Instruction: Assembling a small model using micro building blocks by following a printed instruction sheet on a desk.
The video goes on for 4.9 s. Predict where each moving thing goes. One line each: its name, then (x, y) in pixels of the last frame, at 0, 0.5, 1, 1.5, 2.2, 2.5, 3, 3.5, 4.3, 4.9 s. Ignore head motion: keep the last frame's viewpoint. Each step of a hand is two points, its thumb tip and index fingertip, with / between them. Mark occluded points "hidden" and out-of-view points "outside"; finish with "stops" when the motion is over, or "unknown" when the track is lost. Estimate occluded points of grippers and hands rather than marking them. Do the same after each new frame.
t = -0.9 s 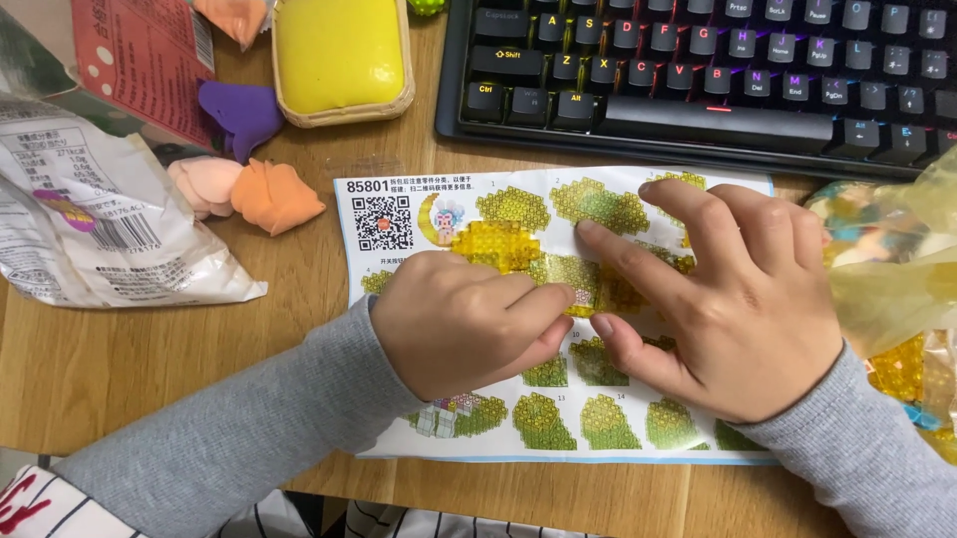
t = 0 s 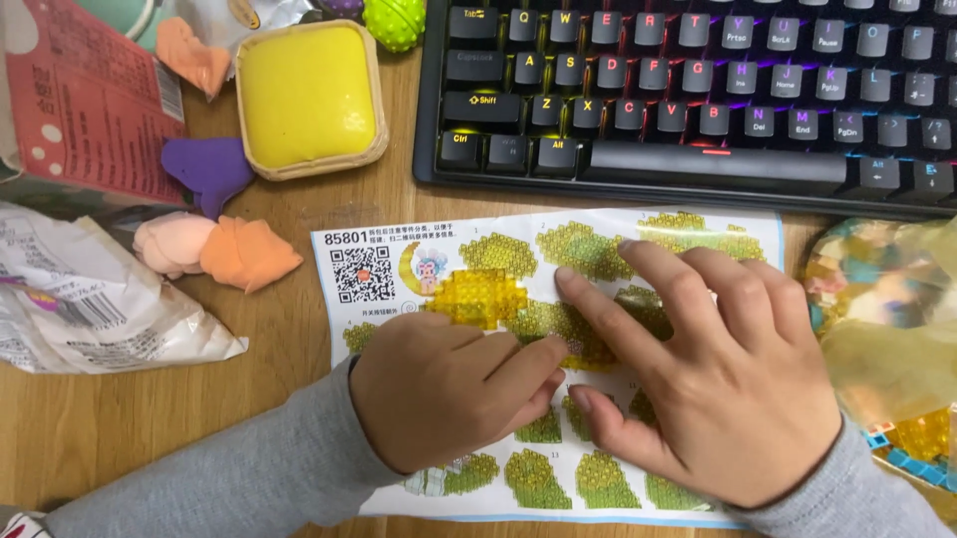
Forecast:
translucent yellow micro-block plate: (589, 347) (590, 347) (606, 358) (612, 350) (611, 346) (609, 347) stops
left hand: (554, 366)/(546, 357) (557, 366)/(549, 351) (560, 367)/(554, 354) (562, 363)/(557, 348) stops
right hand: (568, 397)/(567, 281) (576, 383)/(568, 276) (636, 398)/(612, 306) (642, 375)/(621, 284) (633, 368)/(620, 280) (631, 368)/(612, 280) (622, 369)/(606, 274) (613, 366)/(595, 271) (583, 365)/(580, 262) (577, 372)/(573, 264)

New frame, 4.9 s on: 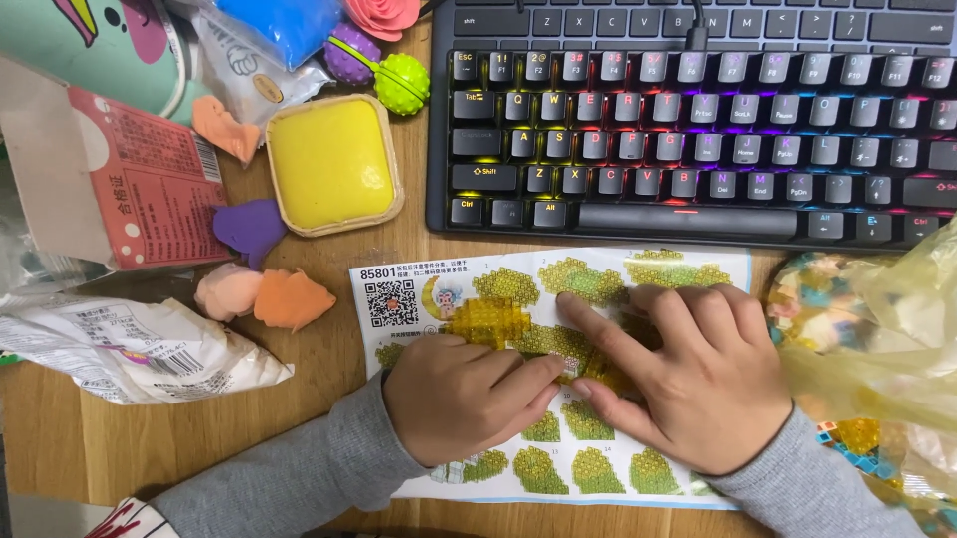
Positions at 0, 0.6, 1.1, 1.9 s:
translucent yellow micro-block plate: (592, 366) (580, 376) stops
left hand: (555, 383)/(553, 365) (539, 322)/(526, 261) (541, 323)/(521, 272) (541, 324)/(525, 275)
right hand: (569, 394)/(565, 301) (568, 405)/(562, 314) (565, 409)/(561, 315) (563, 410)/(547, 314)

